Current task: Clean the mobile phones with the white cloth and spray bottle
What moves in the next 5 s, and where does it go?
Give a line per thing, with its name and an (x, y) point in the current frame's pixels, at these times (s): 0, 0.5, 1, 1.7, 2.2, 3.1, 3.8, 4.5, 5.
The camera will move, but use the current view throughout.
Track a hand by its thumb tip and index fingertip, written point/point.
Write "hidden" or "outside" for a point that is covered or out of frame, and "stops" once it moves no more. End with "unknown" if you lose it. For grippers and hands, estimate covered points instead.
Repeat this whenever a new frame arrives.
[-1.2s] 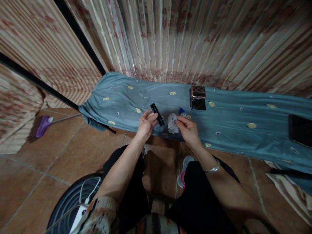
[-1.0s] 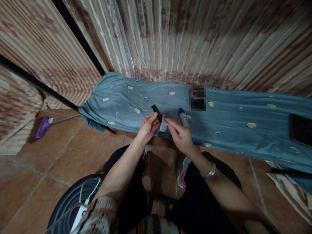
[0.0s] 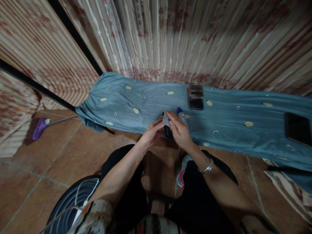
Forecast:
black flip phone: (166, 127) (166, 129) (166, 129) (169, 128) (168, 127) (164, 124) (161, 121) (159, 118) (163, 118)
white cloth: (166, 120) (165, 120) (168, 122) (174, 123) (173, 125) hidden (167, 130) (171, 124) (167, 118)
left hand: (167, 122)/(167, 121) (168, 125)/(166, 119) (172, 133)/(169, 122) (172, 136)/(166, 119) (171, 132)/(163, 118) (166, 126)/(162, 117) (165, 123)/(157, 113) (162, 118)/(155, 112) (163, 115)/(163, 119)
right hand: (170, 122)/(164, 112) (169, 126)/(161, 115) (169, 122)/(163, 116) (173, 115)/(167, 119) (169, 119)/(165, 120) unknown

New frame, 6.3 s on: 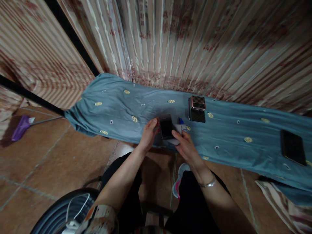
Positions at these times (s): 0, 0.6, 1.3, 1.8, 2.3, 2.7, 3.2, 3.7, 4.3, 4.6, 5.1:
black flip phone: (166, 127) (158, 129) (158, 127) (162, 127) (175, 138) (174, 139) (168, 138) (166, 135) (172, 140) (172, 139) (170, 137)
white cloth: (176, 134) (167, 136) (166, 137) (185, 128) (193, 120) (183, 119) (174, 120) (168, 125) (177, 121) (179, 120) (182, 117)
left hand: (158, 118)/(161, 120) (148, 115)/(161, 120) (148, 113)/(158, 116) (159, 117)/(163, 117) (173, 133)/(178, 140) (171, 132)/(179, 148) (167, 129)/(176, 142) (162, 126)/(169, 126) (169, 131)/(175, 146) (169, 131)/(175, 146) (166, 128)/(175, 143)
right hand: (171, 130)/(167, 128) (157, 142)/(160, 131) (159, 139)/(163, 128) (179, 126)/(179, 121) (192, 120)/(188, 117) (181, 125)/(183, 112) (170, 132)/(173, 116) (163, 138)/(160, 125) (173, 129)/(173, 118) (180, 126)/(177, 115) (178, 126)/(181, 114)

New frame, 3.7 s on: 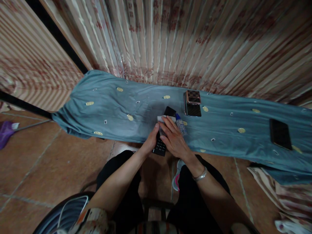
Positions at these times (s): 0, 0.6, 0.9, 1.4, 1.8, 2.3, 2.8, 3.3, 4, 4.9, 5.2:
black flip phone: (163, 131) (169, 136) (170, 136) (167, 133) (164, 129) (160, 126) (166, 131) (163, 131) (161, 125) (148, 119) (144, 120)
white cloth: (165, 122) (173, 117) (175, 115) (178, 112) (172, 117) (165, 123) (177, 112) (168, 117) (159, 125) (150, 137) (153, 134)
left hand: (159, 122)/(166, 122) (166, 128)/(173, 142) (166, 128)/(173, 142) (163, 124)/(173, 139) (159, 121)/(170, 131) (155, 118)/(165, 121) (160, 121)/(173, 133) (157, 120)/(170, 125) (154, 120)/(163, 120) (134, 112)/(153, 115) (132, 114)/(152, 114)
right hand: (160, 135)/(157, 122) (170, 125)/(169, 114) (177, 121)/(173, 111) (175, 122)/(177, 109) (167, 127)/(172, 113) (162, 132)/(163, 119) (169, 124)/(174, 109) (161, 132)/(162, 116) (154, 146)/(153, 127) (143, 160)/(142, 139) (145, 155)/(147, 134)

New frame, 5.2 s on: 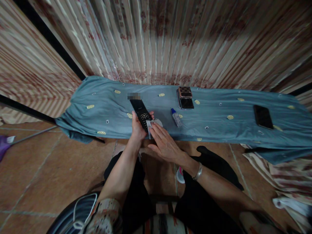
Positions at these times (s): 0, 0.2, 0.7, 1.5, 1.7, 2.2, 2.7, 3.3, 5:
black flip phone: (143, 116) (143, 115) (153, 116) (155, 117) (153, 118) (147, 116) (143, 113) (152, 116) (163, 123)
white cloth: (153, 126) (152, 128) (157, 123) (156, 123) (154, 124) (150, 129) (152, 129) (157, 123) (157, 117)
left hand: (132, 111)/(150, 110) (134, 111)/(152, 110) (145, 114)/(161, 113) (147, 116)/(162, 115) (144, 115)/(161, 116) (136, 112)/(153, 112) (133, 111)/(150, 109) (147, 115)/(159, 114) (157, 120)/(161, 118)
right hand: (148, 146)/(147, 127) (150, 143)/(150, 124) (155, 135)/(155, 118) (148, 141)/(148, 123) (147, 144)/(147, 125) (144, 153)/(144, 132) (148, 147)/(148, 128) (156, 133)/(157, 118) (154, 134)/(154, 120)

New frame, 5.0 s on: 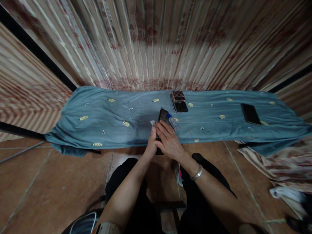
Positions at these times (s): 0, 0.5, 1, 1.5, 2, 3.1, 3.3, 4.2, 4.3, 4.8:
black flip phone: (161, 128) (163, 133) (166, 132) (165, 126) (161, 121) (161, 120) (161, 121) (149, 119) (149, 120) (147, 120)
white cloth: (154, 124) (164, 108) (169, 111) (171, 116) (165, 123) (159, 122) (158, 122) (152, 126) (153, 127) (156, 127)
left hand: (154, 127)/(158, 124) (159, 126)/(167, 137) (164, 124)/(170, 133) (161, 120)/(170, 126) (154, 116)/(164, 118) (154, 119)/(161, 120) (153, 118)/(161, 120) (139, 117)/(156, 114) stops
right hand: (153, 141)/(151, 126) (160, 121)/(161, 108) (167, 115)/(169, 104) (177, 112)/(170, 107) (165, 125)/(163, 119) (162, 129)/(154, 124) (161, 130)/(153, 125) (155, 136)/(150, 130) (154, 137)/(151, 129) (158, 135)/(154, 127)

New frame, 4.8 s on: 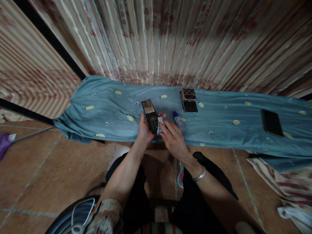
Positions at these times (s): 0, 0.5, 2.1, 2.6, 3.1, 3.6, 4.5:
black flip phone: (151, 116) (155, 115) (176, 132) (172, 132) (171, 130) (170, 129) (165, 124)
white cloth: (160, 125) (163, 127) (184, 113) (180, 111) (169, 118) (176, 114) (169, 120)
left hand: (142, 112)/(161, 111) (148, 113)/(164, 112) (175, 126)/(180, 134) (167, 123)/(177, 134) unknown
right hand: (161, 133)/(157, 124) (165, 132)/(162, 121) (187, 116)/(182, 107) (179, 123)/(173, 113) (169, 132)/(161, 123) (176, 126)/(168, 115) (168, 133)/(160, 123)

